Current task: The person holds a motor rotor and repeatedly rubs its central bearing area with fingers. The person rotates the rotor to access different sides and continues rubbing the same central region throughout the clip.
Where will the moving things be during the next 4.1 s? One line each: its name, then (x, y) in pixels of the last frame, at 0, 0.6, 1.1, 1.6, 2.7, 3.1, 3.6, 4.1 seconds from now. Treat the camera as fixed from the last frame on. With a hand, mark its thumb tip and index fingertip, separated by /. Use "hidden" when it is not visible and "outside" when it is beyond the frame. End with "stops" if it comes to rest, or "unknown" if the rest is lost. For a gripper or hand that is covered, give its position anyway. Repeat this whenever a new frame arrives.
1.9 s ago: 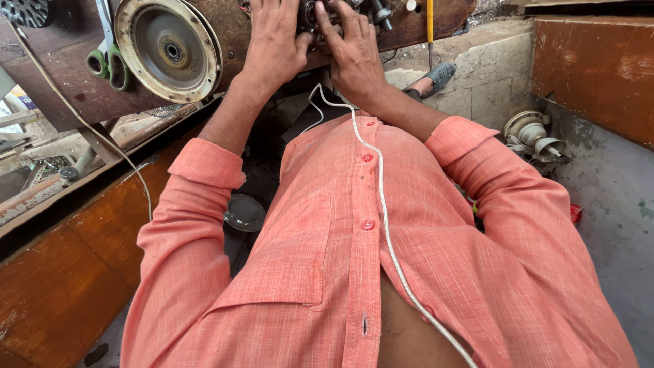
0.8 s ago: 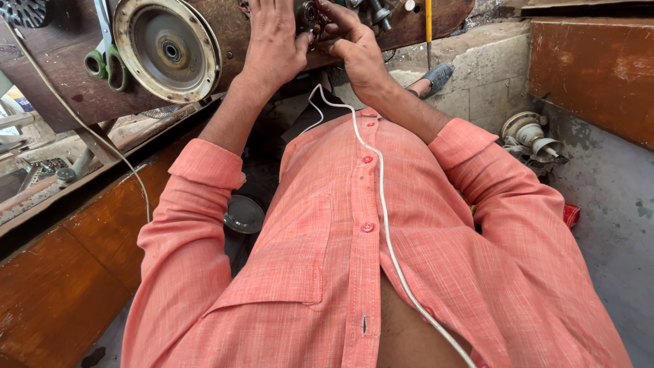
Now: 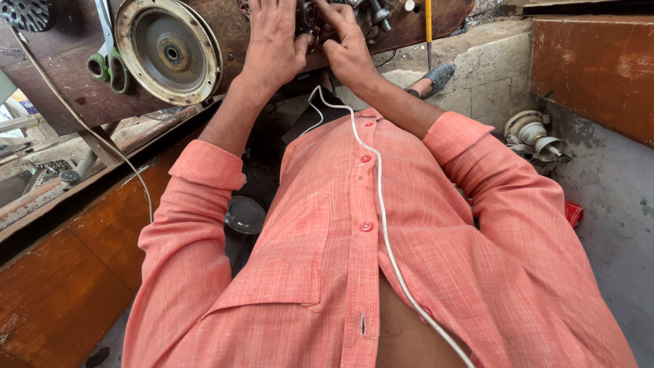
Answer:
right hand: (326, 43)/outside (346, 42)/(326, 2) (344, 39)/(323, 12) (342, 41)/(320, 7) (343, 53)/(315, 8) (341, 61)/(314, 21) (339, 47)/(317, 1) (339, 50)/(307, 18)

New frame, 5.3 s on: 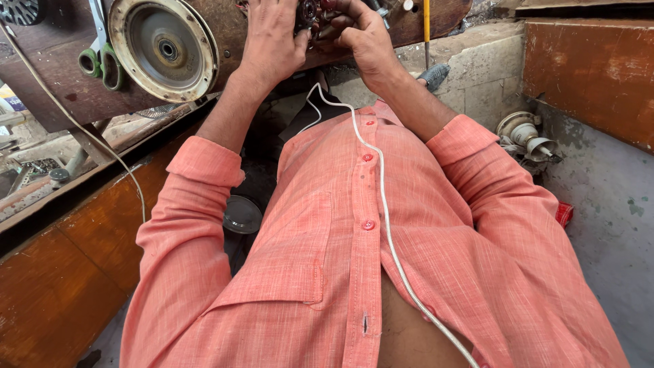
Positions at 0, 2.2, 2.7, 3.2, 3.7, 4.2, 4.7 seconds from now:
round motor rotor with copper windings: (308, 13) (306, 15) (293, 16) outside (248, 20) (244, 59) (274, 21)
left hand: (304, 34)/outside (306, 38)/outside (299, 72)/outside (302, 34)/outside (245, 36)/(263, 8) (203, 31)/outside outside
right hand: (343, 42)/(328, 7) (341, 27)/outside (309, 32)/outside outside (249, 27)/outside (266, 33)/outside (296, 12)/outside

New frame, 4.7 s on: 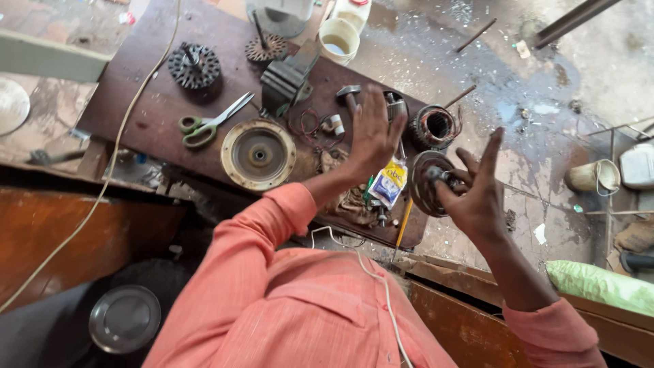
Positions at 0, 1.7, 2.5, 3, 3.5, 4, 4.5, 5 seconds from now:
round motor rotor with copper windings: (433, 184) hidden hidden (456, 202) (490, 217) (494, 221) (501, 220) (509, 222)
left hand: (411, 135)/(382, 99) (364, 196)/(357, 166) (383, 209)/(377, 178) (428, 227)/(428, 194) (446, 232)/(447, 206) (438, 229)/(448, 211) (449, 232)/(454, 207) (425, 203)/(420, 172)

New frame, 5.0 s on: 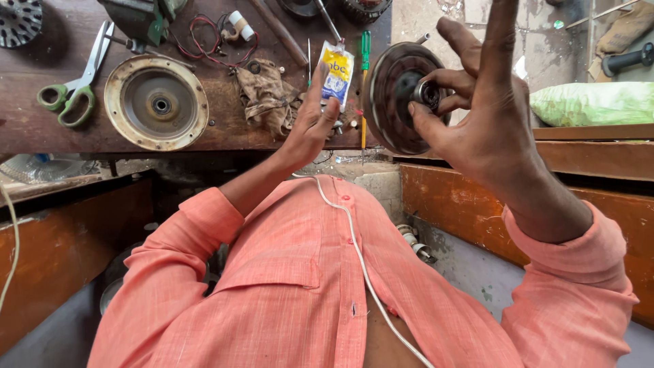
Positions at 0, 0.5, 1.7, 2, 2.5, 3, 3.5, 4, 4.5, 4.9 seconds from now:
round motor rotor with copper windings: (406, 99) (397, 101) (382, 107) (382, 108) (373, 106) (368, 108) (361, 116) (357, 121) (333, 131) (337, 128)
left hand: (336, 102)/(322, 65) (330, 132)/(323, 78) (344, 155)/(348, 84) (345, 153)/(343, 81) (359, 190)/(328, 90) (354, 157)/(334, 85) (358, 146)/(366, 131) (344, 130)/(357, 122) (327, 129)/(339, 120) (328, 133)/(347, 120)
right hand: (418, 104)/outside (412, 103)/outside (394, 112)/outside (394, 110)/outside (383, 110)/outside (379, 114)/(437, 15) (370, 119)/(426, 26) (360, 131)/(412, 60) (360, 147)/(403, 92) (387, 167)/(374, 124)

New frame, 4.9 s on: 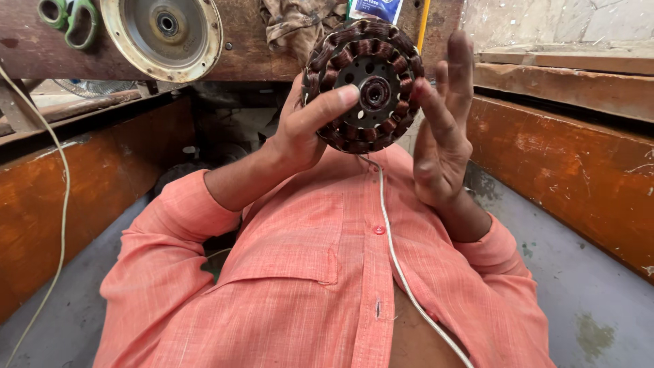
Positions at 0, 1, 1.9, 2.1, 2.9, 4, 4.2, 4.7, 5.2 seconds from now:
round motor rotor with copper windings: (363, 87) (361, 78) (365, 82) (371, 81) (362, 72) (367, 69) stops
left hand: (348, 96)/(378, 73) (357, 97)/(370, 69) (360, 94)/(381, 77) (369, 100)/(385, 76) (368, 95)/(367, 54) (372, 93)/(383, 55) (364, 84)/(382, 62) (372, 89)/(379, 67) (374, 92)/(378, 65)
right hand: (427, 149)/(418, 84) (478, 145)/(394, 80) (407, 171)/(416, 85) (420, 170)/(420, 70) (383, 191)/(386, 94) (507, 164)/(429, 93) (519, 152)/(416, 83) (525, 136)/(413, 79) (495, 146)/(410, 71)

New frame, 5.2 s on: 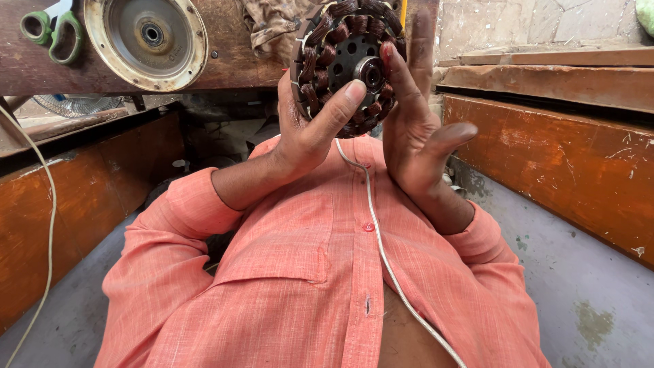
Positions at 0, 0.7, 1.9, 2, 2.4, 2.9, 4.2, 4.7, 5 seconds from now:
left hand: (357, 88)/(359, 63) (351, 84)/(359, 49) (349, 86)/(365, 61) (354, 87)/(365, 65) (360, 98)/(352, 54) (358, 99)/(340, 34) (359, 102)/(339, 46) (356, 96)/(352, 49) (354, 89)/(342, 34)
right hand: (476, 135)/(390, 67) (382, 158)/(393, 68) (506, 135)/(405, 81) (517, 131)/(405, 84) (524, 123)/(404, 98) (414, 157)/(393, 73) (441, 142)/(378, 56) (391, 158)/(377, 58) (375, 176)/(369, 80)

